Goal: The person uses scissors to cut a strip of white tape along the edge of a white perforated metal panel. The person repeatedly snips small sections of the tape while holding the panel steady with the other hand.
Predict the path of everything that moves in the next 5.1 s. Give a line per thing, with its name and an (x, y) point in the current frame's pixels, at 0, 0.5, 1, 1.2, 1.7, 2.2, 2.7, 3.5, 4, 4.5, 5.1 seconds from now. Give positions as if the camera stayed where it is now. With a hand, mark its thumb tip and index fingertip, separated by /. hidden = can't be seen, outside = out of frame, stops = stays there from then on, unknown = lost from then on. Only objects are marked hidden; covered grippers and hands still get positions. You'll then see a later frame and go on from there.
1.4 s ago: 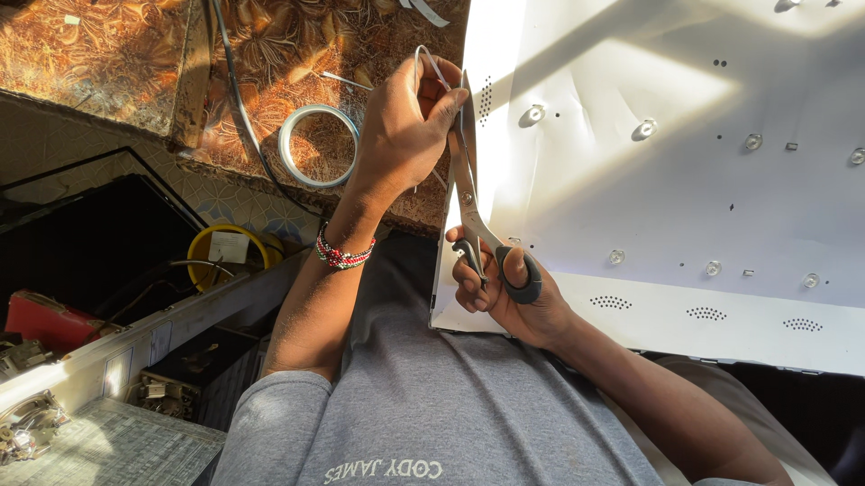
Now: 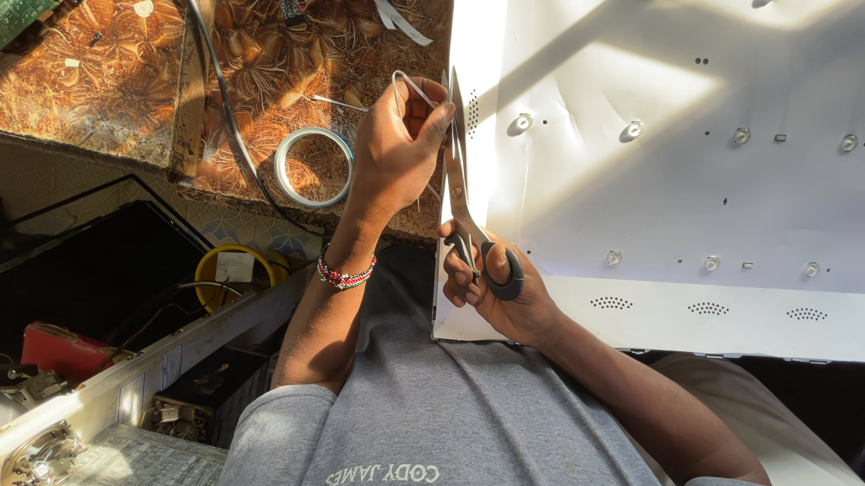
scissors with dark grey handles: (461, 207) (454, 197) (457, 191) (457, 190) (474, 181) (487, 185) (468, 187) (458, 176) (457, 166) (460, 168) (467, 174)
thin white tape strip: (419, 90) (413, 89) (409, 88) (411, 93) (420, 81) (426, 84) (416, 77) (411, 82) (411, 79) (402, 76) (408, 57)
left hand: (447, 107)/(444, 101) (442, 104)/(440, 100) (440, 103)/(438, 101) (440, 101)/(438, 100) (454, 101)/(448, 107) (451, 102)/(452, 101) (438, 102)/(447, 108) (435, 105)/(441, 109) (432, 103)/(441, 107) (421, 99)/(430, 103) (437, 85)/(447, 92)
right hand: (498, 254)/(440, 237) (488, 245)/(484, 268) (482, 245)/(468, 251) (483, 231)/(451, 227) (484, 245)/(451, 212) (490, 248)/(452, 215) (494, 228)/(445, 207) (486, 213)/(452, 213) (490, 195)/(443, 204) (493, 203)/(445, 200) (520, 215)/(442, 204)

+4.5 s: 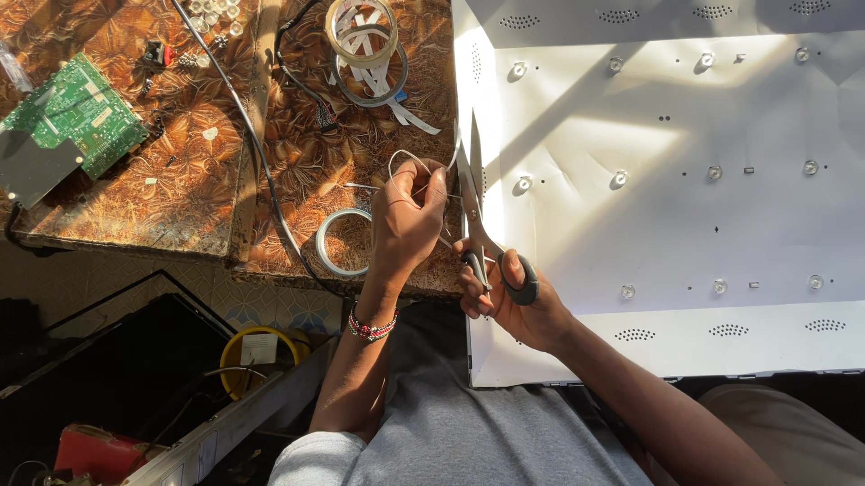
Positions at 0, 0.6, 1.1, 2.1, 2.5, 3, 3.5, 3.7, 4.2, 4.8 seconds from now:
scissors with dark grey handles: (476, 227) (482, 232) (484, 231) (483, 223) (485, 223) (485, 215) (484, 204) (481, 203) (483, 185) (479, 180)
left hand: (436, 177)/(444, 179) (450, 164)/(458, 168) (449, 164)/(456, 168) (450, 164)/(455, 169) (447, 164)/(455, 169) (442, 165)/(450, 167) (444, 168)/(451, 170) (442, 167)/(449, 169) (435, 166)/(444, 168) (432, 162)/(440, 166)
right hand: (508, 252)/(466, 256) (534, 260)/(463, 260) (529, 260)/(474, 261) (521, 251)/(468, 247) (521, 253)/(479, 260) (517, 245)/(472, 238) (512, 232)/(474, 237) (508, 233)/(478, 240) (512, 209)/(466, 203) (504, 205)/(472, 211)

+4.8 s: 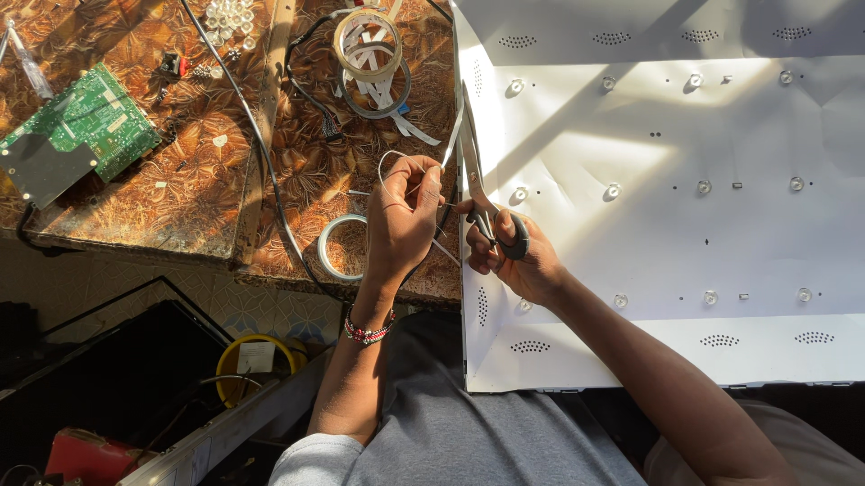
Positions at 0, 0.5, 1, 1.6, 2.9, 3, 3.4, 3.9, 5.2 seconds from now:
scissors with dark grey handles: (477, 188) (480, 166) (478, 165) (481, 149) (469, 127) (468, 123) (472, 116) (472, 119) (480, 117)
right hand: (501, 212)/(471, 218) (509, 190)/(459, 187) (506, 187)/(463, 192) (509, 171)/(463, 169) (504, 140)/(443, 151) (504, 137)/(442, 147) (506, 131)/(449, 143) (502, 133)/(451, 144) (506, 133)/(463, 139)

